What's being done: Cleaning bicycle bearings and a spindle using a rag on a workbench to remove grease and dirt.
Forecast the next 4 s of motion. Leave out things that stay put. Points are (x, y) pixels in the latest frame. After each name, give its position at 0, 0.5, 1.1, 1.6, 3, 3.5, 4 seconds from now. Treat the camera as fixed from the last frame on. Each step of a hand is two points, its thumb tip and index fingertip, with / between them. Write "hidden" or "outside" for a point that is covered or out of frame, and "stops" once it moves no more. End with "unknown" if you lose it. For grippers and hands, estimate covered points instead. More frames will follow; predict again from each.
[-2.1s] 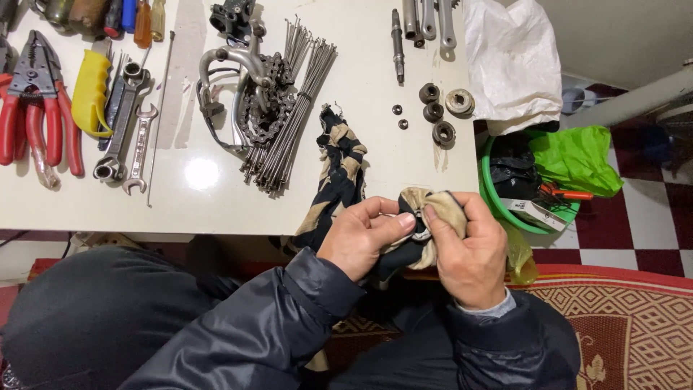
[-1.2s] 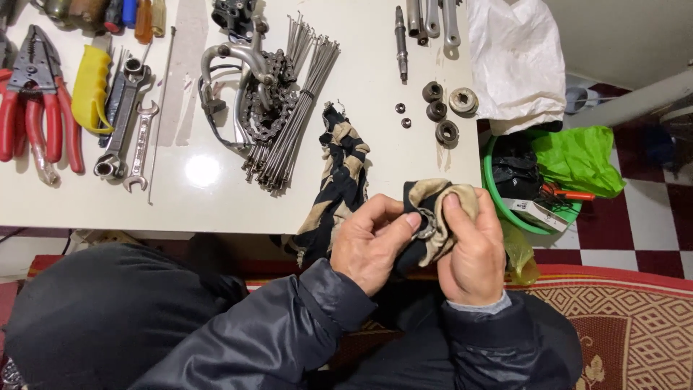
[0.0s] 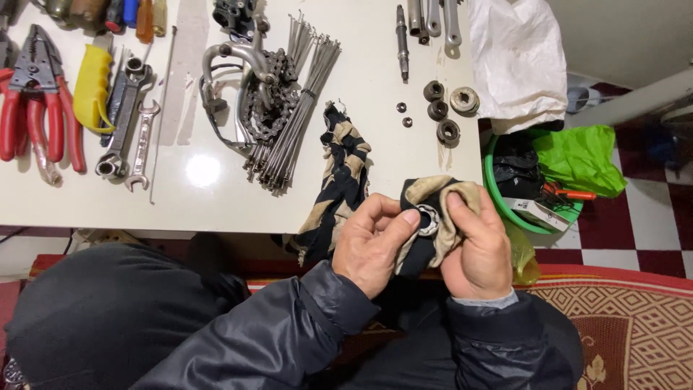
black and beige striped rag: (435, 217) (430, 228) (432, 225) (425, 225) (428, 214) (430, 182) (413, 194)
metal bearing cup: (424, 220) (422, 219) (418, 218) (415, 213) (422, 210) (421, 186) (401, 157)
left hand: (412, 218)/(407, 216) (407, 216)/(403, 216) (404, 213)/(393, 215) (404, 210)/(391, 214) (402, 197)/(390, 207) (399, 168)/(416, 168) (384, 145)/(419, 132)
right hand: (448, 189)/(452, 194) (434, 207)/(444, 197) (442, 197)/(451, 203) (436, 209)/(438, 205) (437, 206)/(437, 191) (428, 190)/(423, 166) (450, 191)/(450, 131)

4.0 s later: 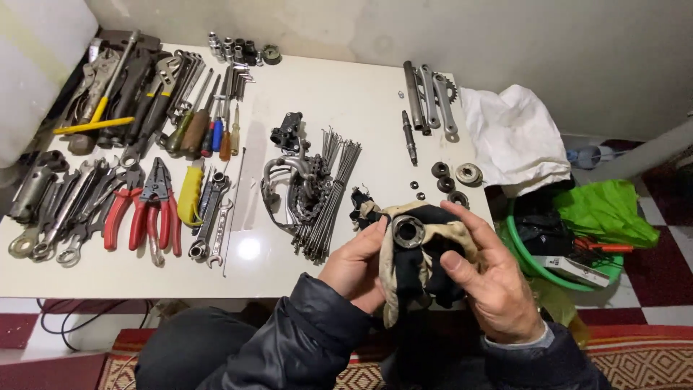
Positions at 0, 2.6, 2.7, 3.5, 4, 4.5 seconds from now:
black and beige striped rag: (420, 258) hidden (161, 177) (238, 213) (278, 208) (270, 192)
metal bearing cup: (407, 231) hidden (163, 181) (246, 191) (284, 191) (279, 180)
silver splined socket tool: hidden (168, 20) (166, 37) (248, 182) (295, 181) (300, 175)
right hand: (445, 253)/(442, 208) (172, 22)/(169, 6) (175, 39)/(171, 22) (263, 199)/(260, 168) (305, 191)/(303, 172) (308, 184)/(307, 166)

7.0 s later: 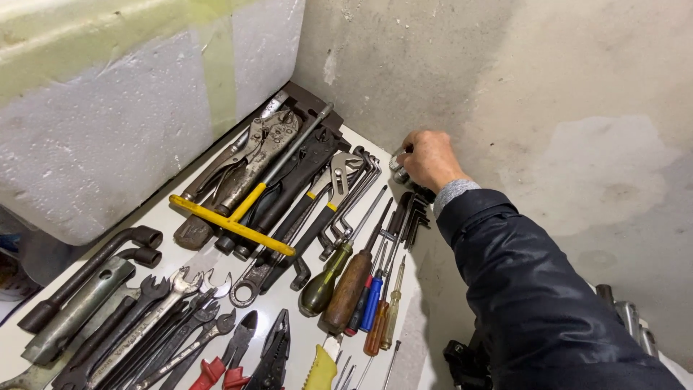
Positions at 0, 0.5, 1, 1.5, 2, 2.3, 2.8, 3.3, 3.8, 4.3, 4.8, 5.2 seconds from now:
right hand: (396, 163)/(401, 152) (450, 170)/(454, 155) outside outside unknown

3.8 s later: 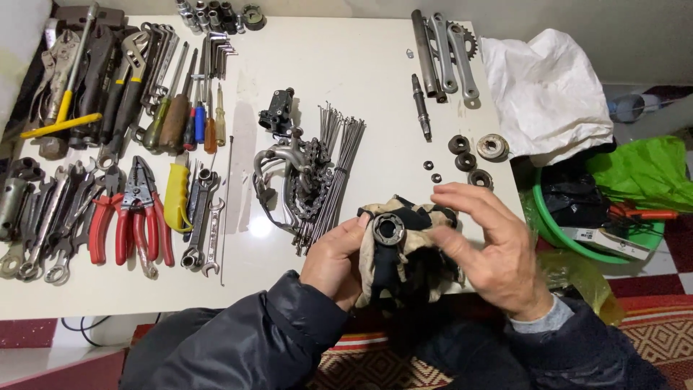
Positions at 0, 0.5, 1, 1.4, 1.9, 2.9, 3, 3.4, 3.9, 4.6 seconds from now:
black and beige striped rag: (384, 258) (391, 262) (391, 265) (391, 265) (396, 270) (382, 249) (382, 251) (387, 259) (392, 250) (395, 249)
frayed black and beige rag: (433, 255) (430, 269) (431, 271) (430, 272) (434, 273) (425, 239) (434, 245) (425, 259) (426, 233) (426, 264)
metal bearing cup: (388, 229) (404, 235) (407, 239) (409, 236) (411, 231) (385, 216) (386, 217) (388, 222) (401, 226) hidden
left hand: (374, 209)/(392, 219) (385, 213)/(392, 230) (389, 214)/(393, 233) (390, 221)/(394, 233) (403, 227)/(404, 239) (369, 206)/(382, 214) (367, 207)/(380, 215) (385, 226)/(405, 223) (403, 216)/(403, 236) (408, 223)/(408, 242)
right hand: (433, 229)/(433, 197) (403, 250)/(408, 212) (401, 254)/(406, 216) (404, 251)/(408, 213) (412, 243)/(420, 213) (445, 260)/(435, 244) (461, 245)/(454, 224) (420, 248)/(416, 232) (432, 227)/(428, 210) (418, 242)/(410, 204)

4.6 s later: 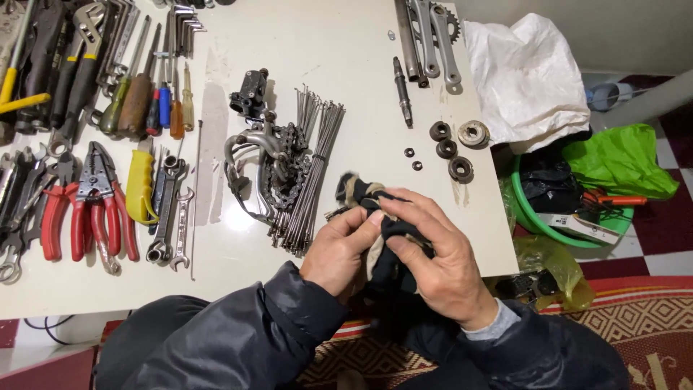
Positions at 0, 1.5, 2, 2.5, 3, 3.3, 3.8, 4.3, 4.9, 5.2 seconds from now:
black and beige striped rag: (374, 238) (390, 253) (392, 250) (382, 247) (384, 258) (382, 257) (386, 264) (388, 261) (360, 232) (355, 227)
frayed black and beige rag: (403, 255) (422, 259) (425, 259) (426, 272) (426, 277) (423, 282) (429, 284) (433, 281) (423, 229) (426, 232)
metal bearing cup: hidden (401, 228) (404, 225) (412, 225) (401, 235) (402, 239) (410, 228) (414, 228) (370, 196) (360, 191)
left hand: (387, 211)/(387, 231) (392, 218)/(387, 237) (396, 215)/(391, 237) (387, 210)/(390, 222) (397, 216)/(393, 223) (391, 217)/(386, 225) (398, 219)/(396, 238) (401, 222)/(401, 239) (357, 196)/(352, 210) (348, 192)/(344, 201)
right hand: (396, 231)/(387, 193) (409, 226)/(411, 216) (420, 219)/(411, 203) (409, 241)/(407, 206) (408, 234)/(404, 211) (397, 259)/(396, 217) (408, 252)/(408, 208) (414, 254)/(418, 201) (426, 221)/(451, 184) (437, 243)/(476, 243)

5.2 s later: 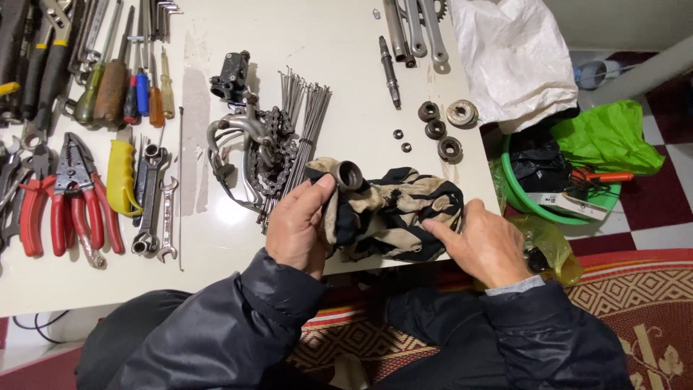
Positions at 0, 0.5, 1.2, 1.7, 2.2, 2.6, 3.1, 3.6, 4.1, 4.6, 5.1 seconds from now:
black and beige striped rag: (344, 211) (355, 217) (380, 225) (356, 195) (376, 213) (354, 188) (380, 241) (373, 217) (360, 206) (373, 237) (379, 238)
frayed black and beige rag: (417, 214) (434, 210) (411, 212) (425, 267) (410, 242) (423, 262) (406, 228) (422, 241) (409, 259) (407, 250) (415, 251)
metal bearing cup: (349, 174) (373, 189) hidden hidden hidden hidden hidden hidden hidden (391, 203) hidden
left hand: (336, 176)/(332, 185) (358, 192)/(350, 203) (396, 211)/(385, 193) (396, 219)/(385, 183) (390, 208)/(392, 205) (388, 210)/(392, 190) (387, 208)/(382, 230) (379, 198)/(383, 199) (405, 225)/(394, 195) (377, 193)/(382, 212) (390, 200)/(385, 223)
right hand: (428, 224)/(467, 223) (458, 194)/(464, 186) (411, 226)/(396, 209) (428, 222)/(409, 206) (403, 226)/(396, 226) (435, 205)/(419, 198) (409, 233)/(401, 229) (442, 208)/(429, 199) (414, 231)/(401, 224) (419, 214)/(410, 198) (411, 225)/(414, 197)

